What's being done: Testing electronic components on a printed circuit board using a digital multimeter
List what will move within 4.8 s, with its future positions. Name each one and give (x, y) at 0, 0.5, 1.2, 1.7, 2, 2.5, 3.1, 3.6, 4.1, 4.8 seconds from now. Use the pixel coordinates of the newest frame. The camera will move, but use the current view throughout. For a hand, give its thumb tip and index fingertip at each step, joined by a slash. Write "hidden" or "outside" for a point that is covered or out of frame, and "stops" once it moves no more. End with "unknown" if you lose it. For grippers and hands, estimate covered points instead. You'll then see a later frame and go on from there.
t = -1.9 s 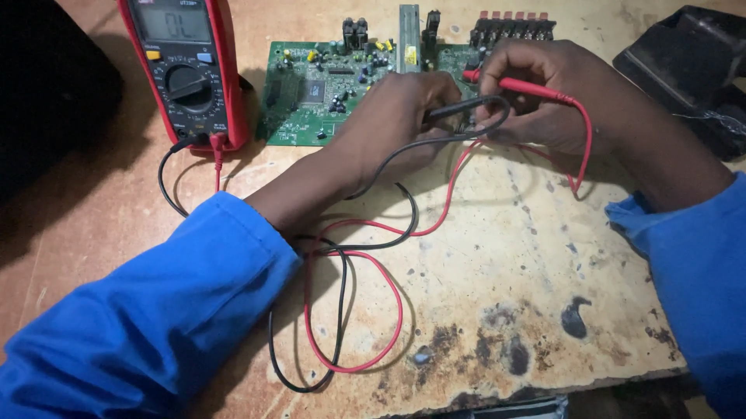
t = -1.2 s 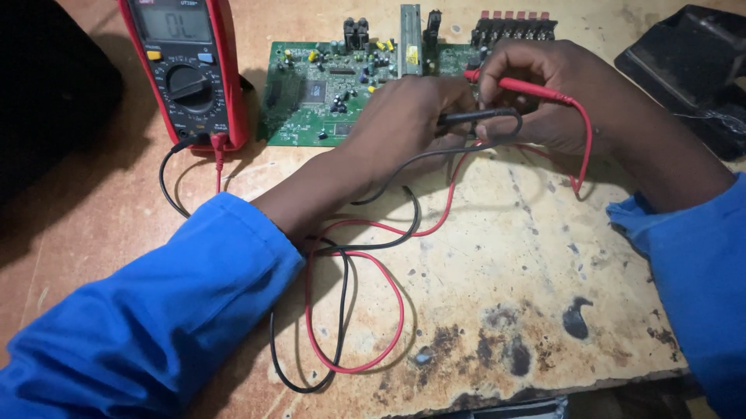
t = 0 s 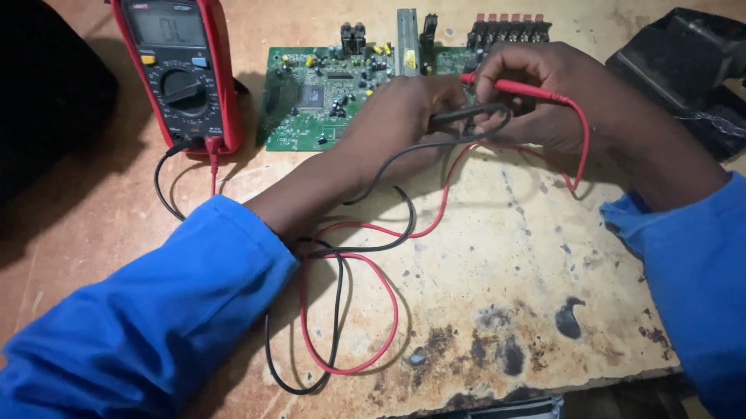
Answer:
left hand: (461, 131)/(448, 125) (478, 140)/(438, 118) (462, 126)/(451, 123) (471, 133)/(448, 122) (469, 135)/(445, 122) (454, 116)/(445, 134) (469, 140)/(449, 119) (471, 124)/(454, 127) (471, 127)/(445, 129) (490, 132)/(444, 130)
right hand: (482, 132)/(482, 106) (472, 144)/(479, 107) (477, 140)/(475, 97) (479, 141)/(475, 98) (477, 143)/(481, 102) (479, 132)/(478, 104) (472, 136)/(481, 108) stops

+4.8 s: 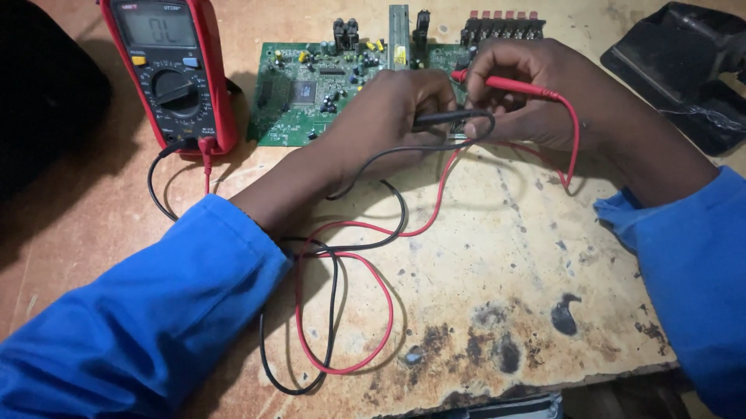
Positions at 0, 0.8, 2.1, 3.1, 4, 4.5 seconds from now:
black multimeter probe: (441, 116) (444, 110) (461, 110) (451, 102) (470, 110) (470, 103)
left hand: (482, 130)/(437, 127) (474, 123)/(436, 122) (476, 134)/(441, 129) (485, 131)/(450, 129) (481, 134)/(452, 119) (485, 123)/(447, 116)

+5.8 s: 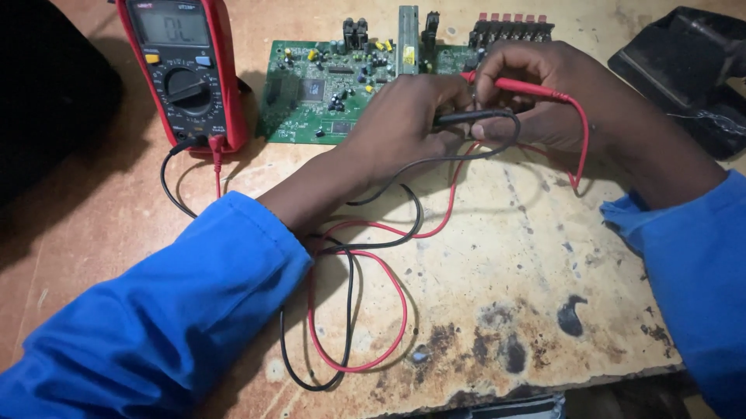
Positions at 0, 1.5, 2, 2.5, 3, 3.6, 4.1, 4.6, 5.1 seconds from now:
left hand: (459, 132)/(454, 124) (466, 144)/(458, 131) (487, 140)/(447, 124) (471, 137)/(453, 129) (462, 136)/(453, 125) (473, 134)/(453, 128) (466, 132)/(450, 130) (467, 130)/(451, 131) (480, 134)/(445, 129)
right hand: (472, 133)/(485, 108) (480, 136)/(484, 107) (458, 141)/(477, 115) (484, 121)/(503, 106) (479, 131)/(490, 107) (465, 134)/(490, 105) (475, 143)/(494, 102) (477, 137)/(495, 104) (474, 142)/(489, 105)

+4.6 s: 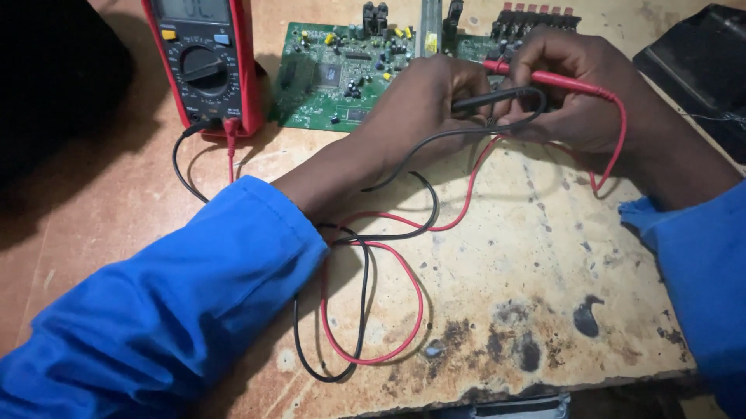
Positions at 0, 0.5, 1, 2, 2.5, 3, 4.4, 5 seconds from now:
left hand: (488, 122)/(471, 122) (502, 126)/(465, 120) (504, 125)/(469, 120) (511, 123)/(468, 120) (504, 121)/(479, 122) (507, 121)/(485, 121) (504, 119)/(470, 121) (470, 123)/(464, 126)

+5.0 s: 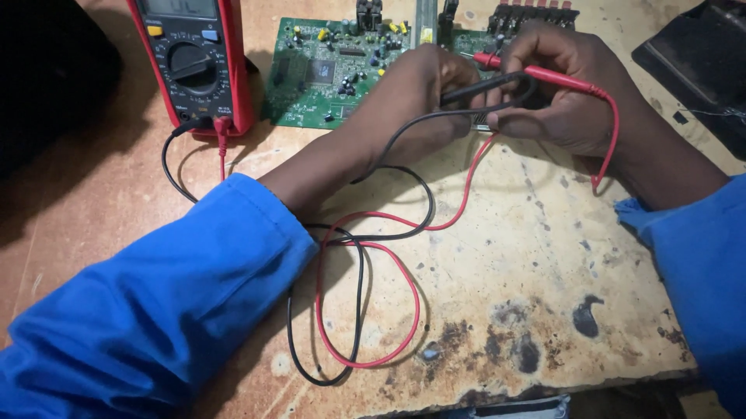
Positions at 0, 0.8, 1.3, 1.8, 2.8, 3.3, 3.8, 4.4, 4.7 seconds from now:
red multimeter probe: (542, 74) (541, 75) (539, 75) (544, 70) (543, 77) (530, 81) (524, 86) (524, 84) (534, 76)
left hand: (467, 120)/(461, 123) (454, 118)/(464, 123) (461, 116)/(476, 124) (459, 122)/(470, 119) (491, 122)/(457, 120) (462, 124)/(460, 118) (468, 117)/(454, 119) (469, 108)/(452, 116) (474, 113)/(451, 118)
right hand: (489, 129)/(505, 86) (489, 114)/(506, 88) (491, 127)/(506, 90) (497, 114)/(510, 84) (495, 129)/(506, 89) (479, 127)/(493, 88) (483, 119)/(487, 91) (474, 123)/(484, 84) (494, 122)/(499, 75)

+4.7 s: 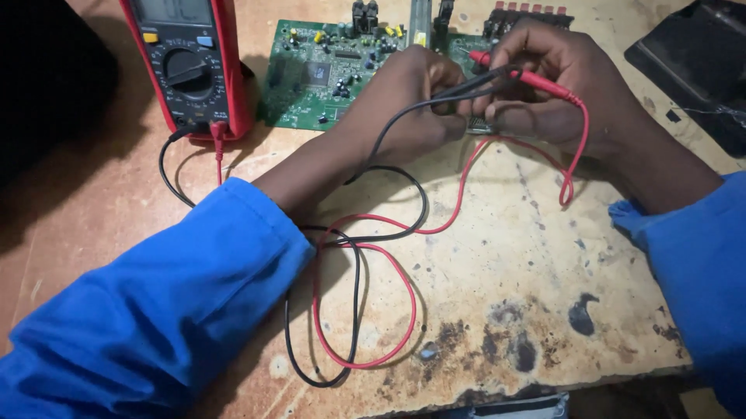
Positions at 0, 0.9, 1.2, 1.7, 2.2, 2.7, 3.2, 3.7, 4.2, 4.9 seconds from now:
red multimeter probe: (527, 78) (519, 83) (513, 87) (507, 89) (518, 79) (524, 76) (527, 77) (529, 82) (524, 79) (529, 82)
black multimeter probe: (459, 90) (456, 83) (458, 85) (460, 85) (459, 84) (460, 96) (475, 95) (469, 93) (461, 96) (475, 92)
left hand: (468, 115)/(446, 120) (454, 130)/(447, 121) (457, 122)/(438, 118) (464, 117)/(442, 119) (455, 126)/(456, 121) (468, 126)/(454, 124) (503, 122)/(460, 123) (496, 123)/(462, 124) (457, 134)/(453, 126) (482, 129)/(458, 121)
right hand: (488, 124)/(492, 77) (465, 122)/(479, 94) (480, 113)/(479, 93) (481, 116)/(477, 85) (478, 126)/(484, 89) (491, 125)/(495, 82) (490, 129)/(497, 87) (487, 129)/(495, 86) (483, 133)/(497, 86) (493, 127)/(496, 88)

